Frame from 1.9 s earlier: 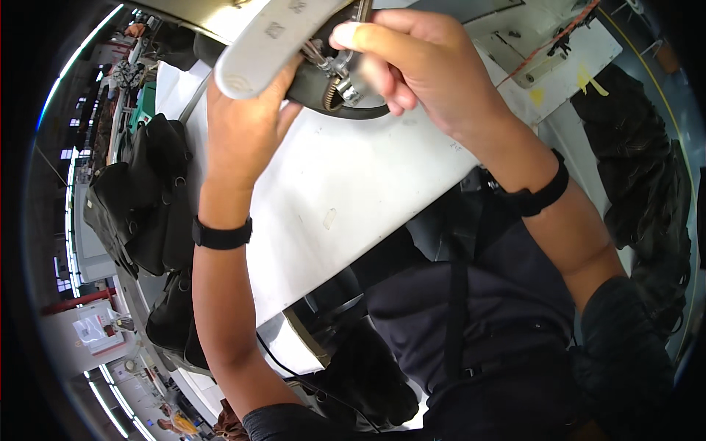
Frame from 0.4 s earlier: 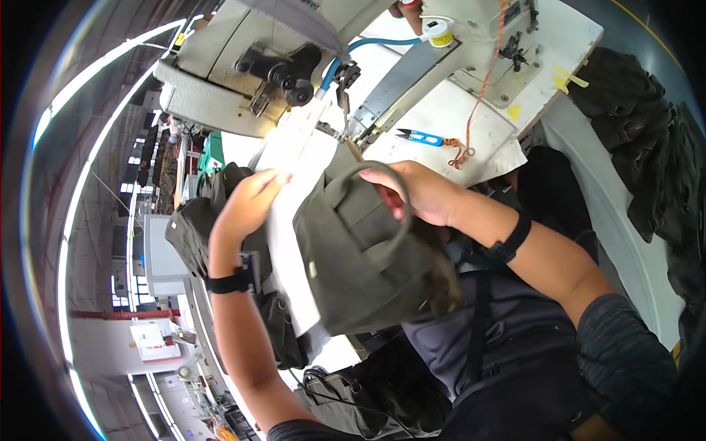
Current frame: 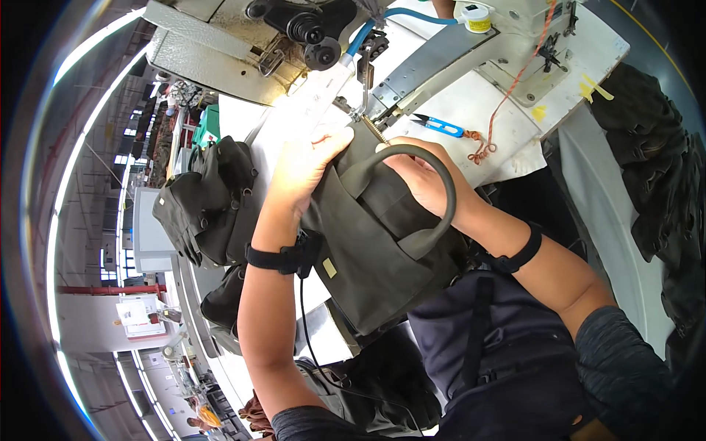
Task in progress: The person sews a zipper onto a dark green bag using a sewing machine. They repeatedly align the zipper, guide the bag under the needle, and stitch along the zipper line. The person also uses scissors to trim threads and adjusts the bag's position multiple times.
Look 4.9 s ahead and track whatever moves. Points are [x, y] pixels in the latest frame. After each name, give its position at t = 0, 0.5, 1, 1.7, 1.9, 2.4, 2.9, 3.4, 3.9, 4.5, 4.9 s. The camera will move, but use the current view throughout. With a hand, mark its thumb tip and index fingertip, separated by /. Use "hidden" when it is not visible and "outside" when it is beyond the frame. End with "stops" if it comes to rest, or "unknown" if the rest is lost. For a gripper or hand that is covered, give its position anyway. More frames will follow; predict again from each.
dark green zippered bag: [381, 237] [373, 224] [367, 220] [380, 211] [390, 204] [403, 230] [373, 227] [371, 215] [367, 201] [369, 213] [367, 201]
left hand: [346, 138]/[349, 134] [347, 128]/[349, 122] [333, 116]/[340, 101] [351, 95]/[353, 88] [359, 85]/[361, 83] [356, 219]/[345, 192] [421, 234]/[421, 226] [418, 232]/[426, 229] [410, 243]/[408, 233] [351, 249]/[316, 217] [425, 243]/[390, 197]
right hand: [382, 159]/[376, 158] [383, 154]/[382, 160] [386, 154]/[409, 175] [399, 136]/[398, 143] [417, 139]/[413, 147] [442, 213]/[448, 212] [430, 201]/[433, 210] [426, 213]/[432, 230] [418, 221]/[428, 243] [422, 220]/[436, 243] [425, 216]/[440, 243]

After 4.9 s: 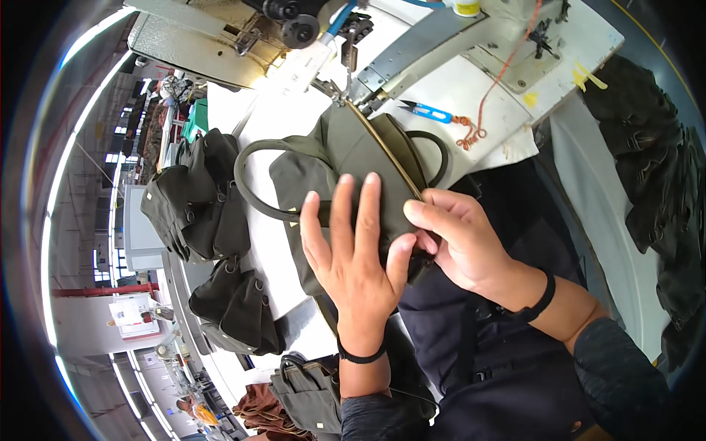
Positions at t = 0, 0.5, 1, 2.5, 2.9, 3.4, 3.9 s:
dark green zippered bag: [351, 187] [349, 178] [337, 165] [291, 152] [292, 150] [288, 145] [288, 143]
left hand: [413, 231]/[375, 183] [436, 232]/[389, 182] [415, 202]/[374, 160] [371, 137]/[347, 118] [370, 139]/[344, 122] [349, 135]/[346, 123] [346, 127]/[344, 119]
right hand: [412, 202]/[428, 231] [417, 209]/[437, 239] [402, 181]/[416, 212] [357, 119]/[372, 144] [359, 113]/[364, 130] [366, 114]/[361, 122] [360, 108]/[355, 121]

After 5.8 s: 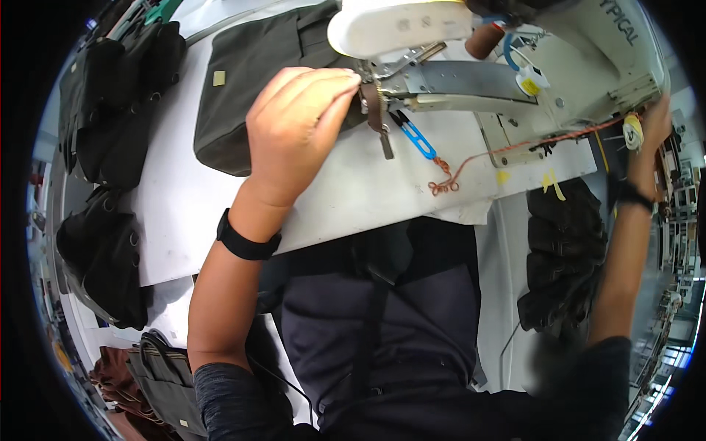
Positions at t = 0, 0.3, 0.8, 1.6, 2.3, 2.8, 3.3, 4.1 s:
dark green zippered bag: [265, 88] [257, 91] [266, 89] [260, 95] [287, 99] [269, 98] [266, 129] [321, 214]
left hand: [346, 90]/[352, 81] [333, 92]/[340, 83] [343, 89]/[350, 82] [340, 86]/[345, 80] [341, 83]/[344, 72] [226, 145]/[217, 113] [208, 175]/[205, 164] [354, 273]/[388, 249]

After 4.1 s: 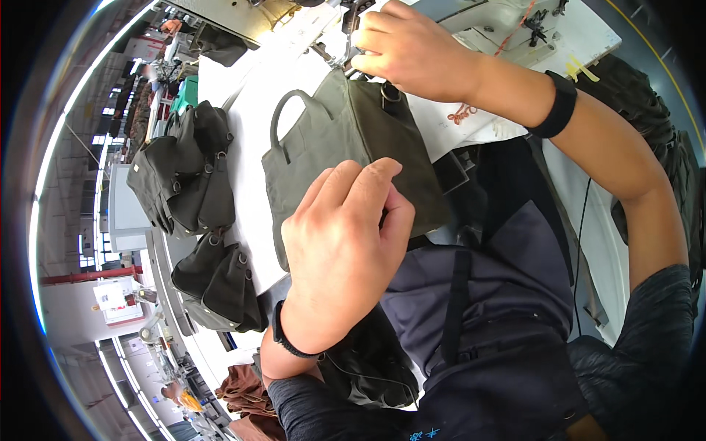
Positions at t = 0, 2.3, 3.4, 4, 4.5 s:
dark green zippered bag: [353, 165] [375, 167] [381, 167] [377, 172] [389, 155]
left hand: [383, 195]/[394, 166] [337, 88]/[338, 88] [349, 106]/[349, 103] [332, 105]/[329, 108] [346, 96]/[341, 94]
right hand: [366, 77]/[367, 59] [387, 62]/[371, 56] [376, 95]/[368, 107] [375, 87]/[376, 93] [390, 56]/[399, 37]

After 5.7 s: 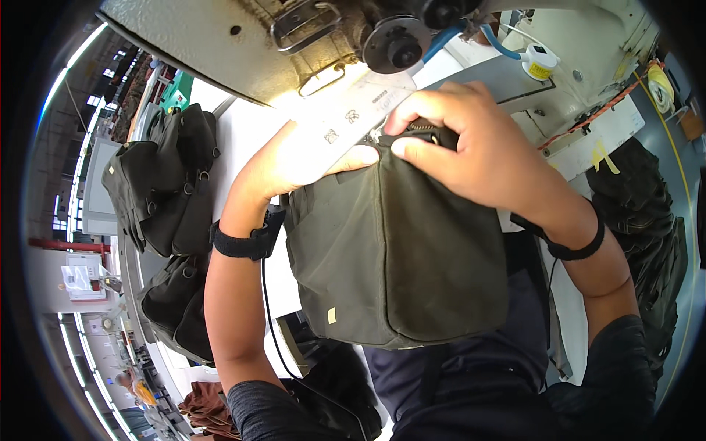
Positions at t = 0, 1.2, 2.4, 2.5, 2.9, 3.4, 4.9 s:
dark green zippered bag: [397, 237] [402, 231] [399, 227] [397, 227] [398, 232] [400, 233] [354, 232]
left hand: [373, 152]/[363, 123] [380, 158]/[377, 108] [371, 145]/[373, 103] [368, 144]/[371, 103] [358, 145]/[361, 105] [354, 145]/[372, 89] [309, 323]/[249, 261]
right hand: [408, 149]/[404, 133] [393, 126]/[404, 120] [391, 119]/[402, 112] [392, 119]/[402, 113] [392, 122]/[401, 114] [390, 117]/[400, 110] [402, 174]/[398, 169]

